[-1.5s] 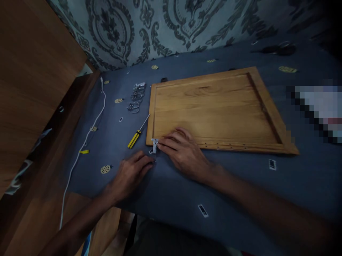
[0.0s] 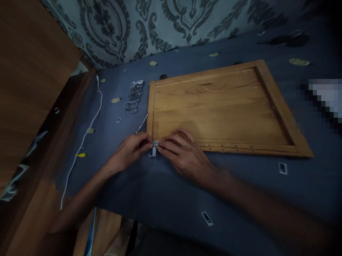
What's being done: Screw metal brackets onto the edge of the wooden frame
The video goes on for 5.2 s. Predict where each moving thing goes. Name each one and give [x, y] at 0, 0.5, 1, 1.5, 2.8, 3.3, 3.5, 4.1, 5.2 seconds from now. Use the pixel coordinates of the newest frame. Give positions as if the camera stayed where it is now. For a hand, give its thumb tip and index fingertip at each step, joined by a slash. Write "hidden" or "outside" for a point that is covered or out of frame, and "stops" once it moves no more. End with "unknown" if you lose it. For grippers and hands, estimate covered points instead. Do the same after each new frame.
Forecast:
yellow and black screwdriver: [141, 127] [141, 127] [141, 127] [136, 134] stops
left hand: [153, 144]/[150, 148] [156, 144]/[151, 148] [136, 139]/[134, 144] [132, 146]/[128, 146] [131, 132]/[133, 125] [130, 132]/[131, 124] [132, 132]/[133, 125] [131, 131]/[126, 107] [135, 127]/[125, 111]

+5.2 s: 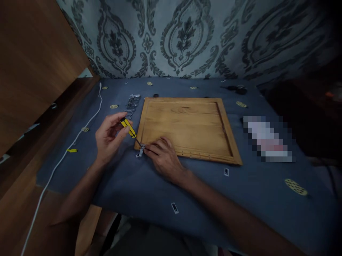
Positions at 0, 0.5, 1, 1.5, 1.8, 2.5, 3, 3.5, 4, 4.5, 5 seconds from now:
yellow and black screwdriver: [131, 132] [132, 134] [133, 132] [130, 135] [131, 135] [138, 136] stops
left hand: [131, 128]/[127, 115] [131, 130]/[130, 118] [132, 130]/[132, 118] [127, 131]/[128, 122] [130, 127]/[128, 118] [139, 130]/[137, 119] [135, 132]/[135, 120] [138, 132]/[143, 121] [136, 133]/[136, 116] [141, 133]/[141, 115] [139, 134]/[141, 118]

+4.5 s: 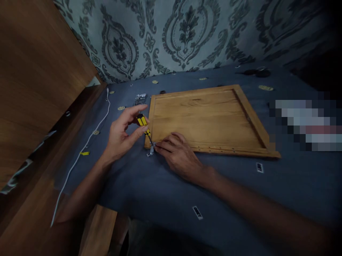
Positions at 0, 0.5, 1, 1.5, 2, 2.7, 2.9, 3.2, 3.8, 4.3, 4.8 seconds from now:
yellow and black screwdriver: [145, 128] [145, 130] [144, 129] [143, 131] [134, 125] [143, 129] [144, 128] [148, 126] [143, 126] [143, 127] [144, 129]
left hand: [149, 128]/[147, 109] [147, 129]/[148, 112] [146, 132]/[146, 107] [146, 131]/[145, 112] [137, 123]/[130, 108] [144, 127]/[143, 112] [148, 127]/[147, 113] [153, 125]/[154, 108] [144, 123]/[142, 106] [146, 126]/[146, 109] [146, 127]/[148, 112]

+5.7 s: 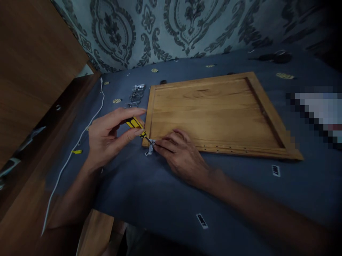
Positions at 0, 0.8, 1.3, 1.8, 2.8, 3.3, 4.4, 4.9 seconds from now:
yellow and black screwdriver: [141, 129] [140, 130] [138, 129] [139, 128] [138, 128] [132, 124] [138, 126] [139, 126]
left hand: [144, 130]/[146, 111] [142, 131]/[141, 114] [140, 132]/[140, 116] [144, 130]/[141, 112] [139, 129]/[144, 114] [134, 122]/[131, 109] [140, 125]/[141, 110] [140, 123]/[144, 109]

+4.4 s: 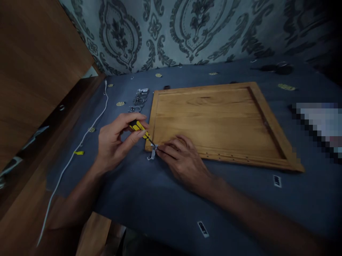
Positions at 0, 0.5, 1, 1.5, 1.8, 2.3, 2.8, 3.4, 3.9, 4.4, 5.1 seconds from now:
left hand: [145, 132]/[148, 118] [146, 129]/[151, 116] [145, 132]/[147, 118] [147, 131]/[139, 113] [147, 133]/[147, 119] [147, 133]/[146, 114] [150, 133]/[149, 119] [152, 136]/[151, 119] [143, 130]/[139, 108] [151, 132]/[150, 115] [150, 133]/[151, 115]

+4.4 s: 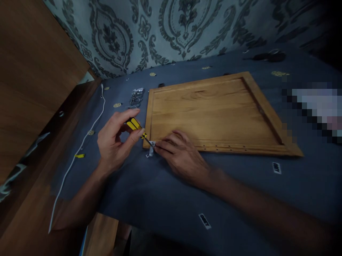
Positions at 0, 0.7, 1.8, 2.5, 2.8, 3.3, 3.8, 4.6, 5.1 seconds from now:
yellow and black screwdriver: [140, 131] [140, 130] [129, 126] [139, 130] [139, 129] [141, 130] [142, 130] [141, 129] [137, 127]
left hand: [144, 128]/[142, 111] [144, 129]/[142, 110] [133, 123]/[126, 105] [141, 127]/[139, 111] [141, 128]/[139, 111] [144, 127]/[143, 113] [145, 130]/[142, 114] [145, 130]/[145, 111] [138, 126]/[137, 104]

